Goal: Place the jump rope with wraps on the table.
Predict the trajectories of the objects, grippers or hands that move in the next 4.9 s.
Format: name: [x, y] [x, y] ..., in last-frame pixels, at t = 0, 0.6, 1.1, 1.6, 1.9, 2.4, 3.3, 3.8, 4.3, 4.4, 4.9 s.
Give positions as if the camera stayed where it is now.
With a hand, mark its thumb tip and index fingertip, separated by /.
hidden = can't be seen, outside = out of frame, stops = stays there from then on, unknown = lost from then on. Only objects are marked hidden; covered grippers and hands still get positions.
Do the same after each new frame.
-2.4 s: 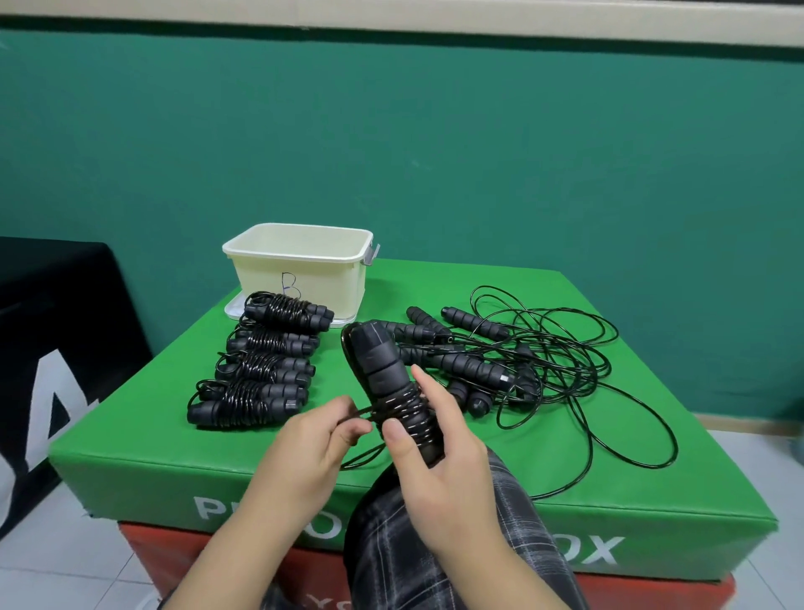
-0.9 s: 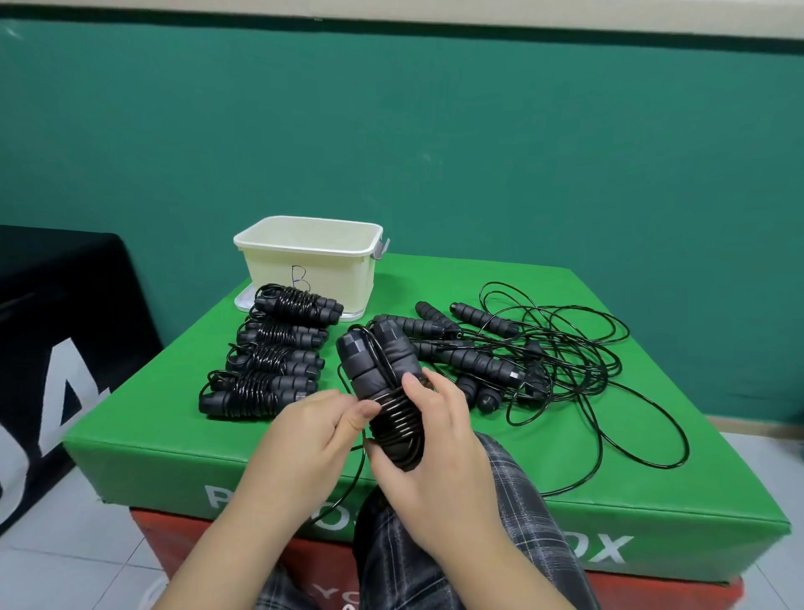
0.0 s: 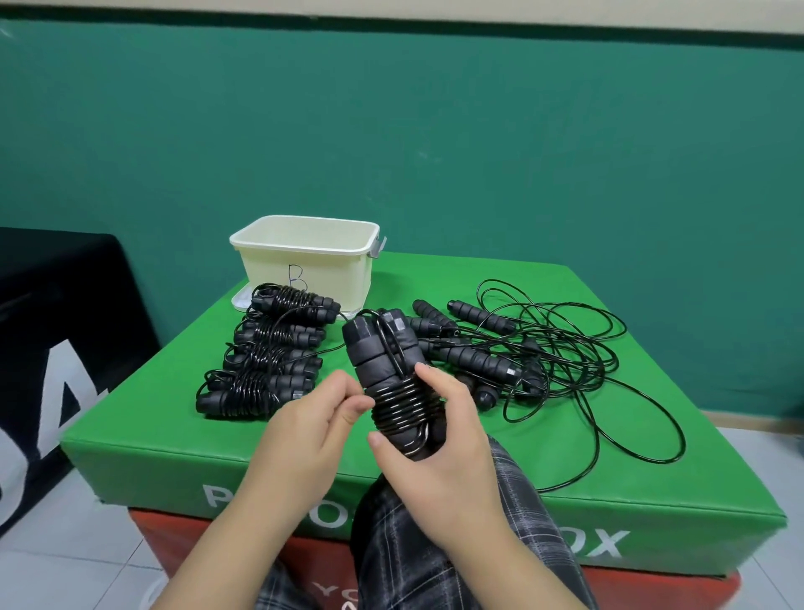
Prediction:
black jump rope with wrapped cord: [397, 395] [380, 405] [385, 390] [392, 390] [404, 384] [399, 394] [378, 401] [381, 399] [386, 402] [392, 400] [403, 397]
left hand: [366, 394]/[355, 413] [364, 415]/[389, 389] [360, 389]/[362, 367] [380, 395]/[358, 380] [383, 404]/[369, 383] [367, 390]/[378, 365] [355, 382]/[361, 394] [359, 371]/[362, 428] [372, 387]/[361, 413] [374, 390]/[377, 406] [358, 397]/[362, 410]
right hand: [373, 439]/[404, 365] [365, 442]/[372, 380] [423, 398]/[411, 357] [374, 418]/[425, 356] [371, 441]/[443, 344] [373, 440]/[406, 349] [401, 418]/[384, 365] [411, 407]/[398, 362] [360, 435]/[409, 359] [356, 433]/[416, 357] [394, 425]/[417, 363]

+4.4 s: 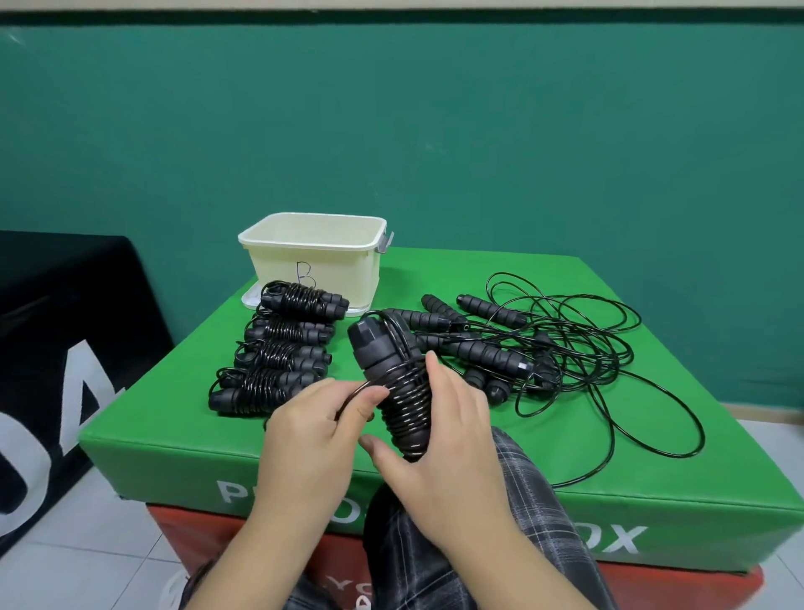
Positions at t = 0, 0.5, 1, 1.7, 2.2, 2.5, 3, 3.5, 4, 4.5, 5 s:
black jump rope with wrapped cord: [402, 396] [413, 393] [398, 403] [421, 390] [395, 410] [392, 407] [399, 411] [384, 408] [391, 409] [385, 420] [413, 406]
left hand: [383, 386]/[387, 402] [368, 393]/[372, 407] [377, 387]/[375, 434] [378, 401]/[395, 390] [362, 397]/[365, 376] [366, 388]/[376, 416] [371, 390]/[370, 411] [357, 395]/[362, 417] [366, 389]/[358, 384] [375, 390]/[378, 375] [380, 393]/[397, 355]
right hand: [366, 430]/[426, 352] [404, 422]/[426, 359] [413, 407]/[412, 359] [394, 416]/[436, 352] [388, 436]/[399, 382] [403, 412]/[403, 362] [374, 426]/[411, 346] [361, 429]/[416, 357] [365, 446]/[396, 359] [404, 413]/[387, 364] [369, 425]/[439, 344]

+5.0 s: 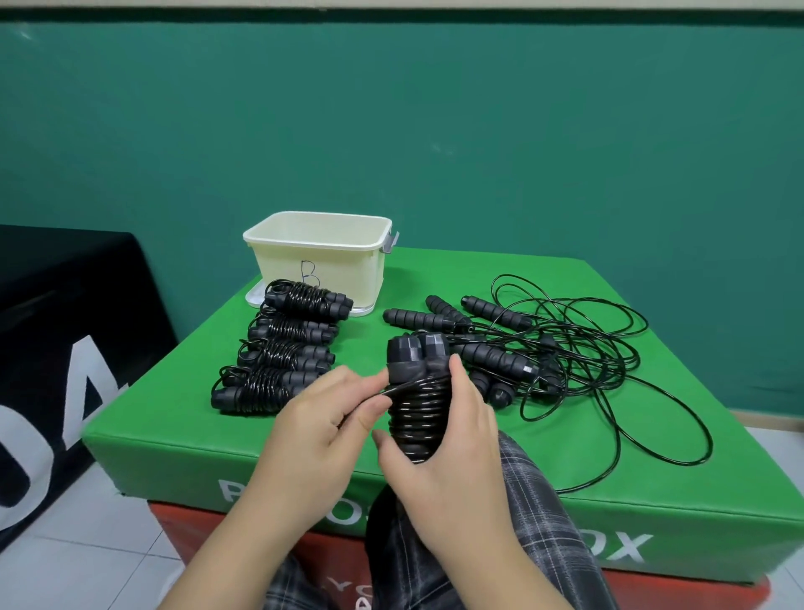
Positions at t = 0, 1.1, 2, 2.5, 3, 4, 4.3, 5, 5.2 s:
black jump rope with wrapped cord: [418, 409] [456, 451] [472, 489] [498, 461] [502, 464] [510, 469] [507, 478] stops
left hand: [385, 396]/[402, 357] [470, 404]/[456, 374] [495, 449]/[512, 406] [536, 462]/[511, 410] [522, 438]/[511, 408] [534, 444]/[503, 419] [516, 441]/[499, 419] stops
right hand: [373, 427]/[445, 346] [478, 418]/[477, 353] [507, 468]/[498, 416] [586, 428]/[586, 397] [570, 441]/[556, 401] [548, 416]/[544, 346] [525, 430]/[574, 341] [555, 418]/[562, 383] [542, 420]/[544, 375]

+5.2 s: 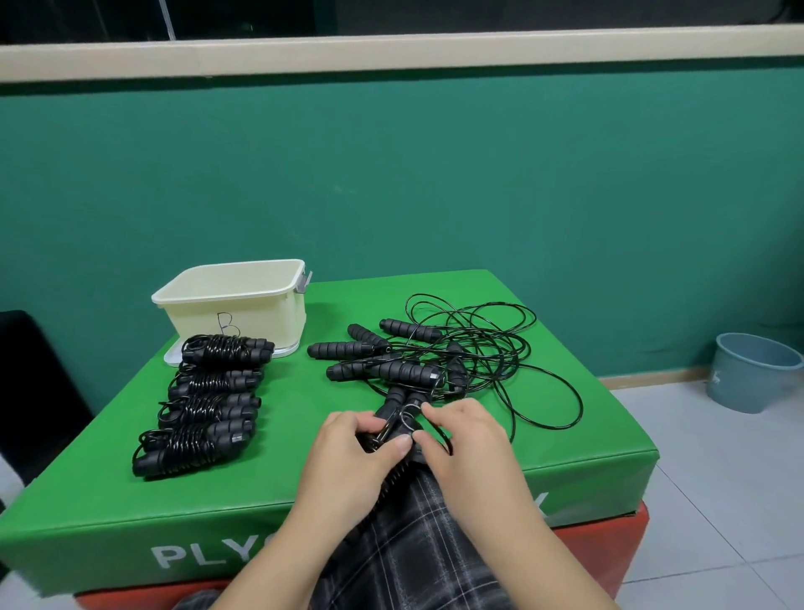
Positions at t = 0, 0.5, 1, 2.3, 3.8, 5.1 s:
black jump rope with wrapped cord: [393, 472] [393, 478] [373, 488] [381, 495] [374, 499] [370, 495]
left hand: [407, 435]/[384, 424] [408, 441]/[387, 430] [399, 434]/[387, 428] [401, 437]/[390, 431] [388, 455]/[393, 426] [367, 411]/[365, 410]
right hand: [414, 417]/[415, 381] [416, 422]/[408, 419] [415, 429]/[409, 438] [407, 418]/[414, 419] [399, 429]/[393, 425] [396, 444]/[389, 437]

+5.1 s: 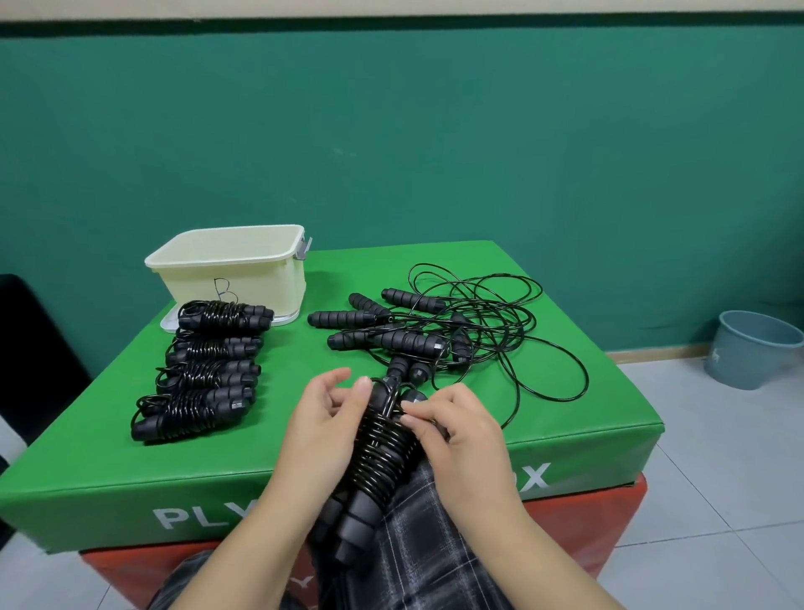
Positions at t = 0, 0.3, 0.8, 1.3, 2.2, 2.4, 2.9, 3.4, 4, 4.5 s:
black jump rope with wrapped cord: [376, 463] [367, 457] [338, 414] [343, 415] [346, 401] [346, 405] [348, 413] [337, 418] [319, 393] [301, 417]
left hand: [372, 379]/[369, 378] [346, 381]/[372, 394] [272, 359]/[304, 357] [294, 347]/[321, 387] [294, 367]/[266, 424] [277, 355]/[281, 415] [294, 360]/[307, 406] [291, 349]/[279, 421] [314, 369]/[285, 430] [197, 361]/[230, 422]
right hand: [403, 412]/[395, 406] [384, 410]/[374, 378] [306, 403]/[345, 345] [335, 406]/[346, 349] [326, 393]/[343, 333] [316, 417]/[338, 343] [311, 431]/[332, 359] [309, 433]/[313, 377] [293, 411]/[335, 368] [277, 432]/[310, 368]

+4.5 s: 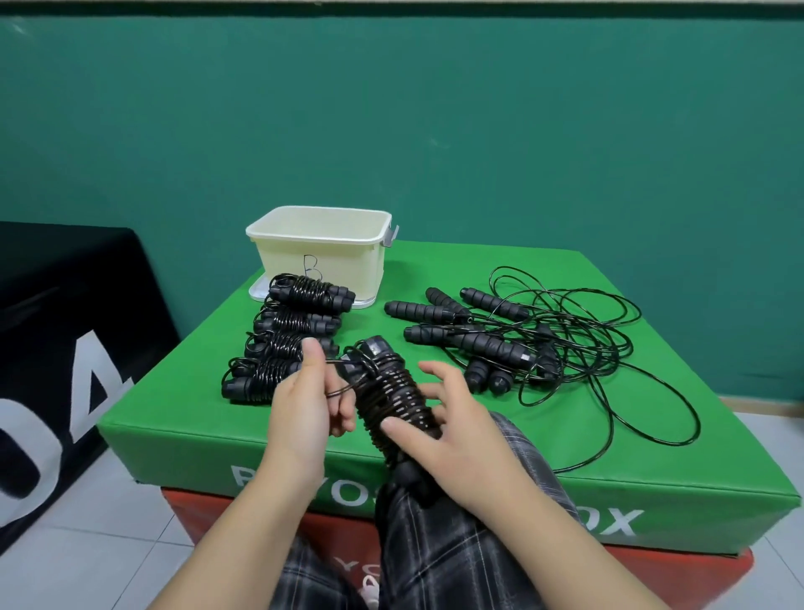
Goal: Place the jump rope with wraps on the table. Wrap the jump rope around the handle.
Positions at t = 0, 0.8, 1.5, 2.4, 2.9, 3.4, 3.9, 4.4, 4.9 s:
black jump rope with wrapped cord: [394, 409] [300, 316] [291, 314] stops
black jump rope with foam handles: [431, 309] [431, 309] [431, 309] [469, 320] [483, 254] [503, 342] [470, 352] [457, 375] [462, 365]
left hand: [308, 335]/[333, 401] [271, 281]/[287, 295] [416, 331]/[419, 345] [489, 326]/[481, 325] [511, 168]/[486, 189] [491, 201]/[508, 250] [519, 350]/[493, 303] [461, 330]/[474, 283] [460, 279]/[457, 276]
right hand: [377, 421]/[411, 359] [417, 360]/[424, 336] [507, 342]/[519, 322] [534, 340]/[530, 341] [521, 307]/[534, 283] [467, 345]/[481, 338] [425, 405]/[441, 355] [416, 431]/[452, 362] [451, 420]/[463, 382]

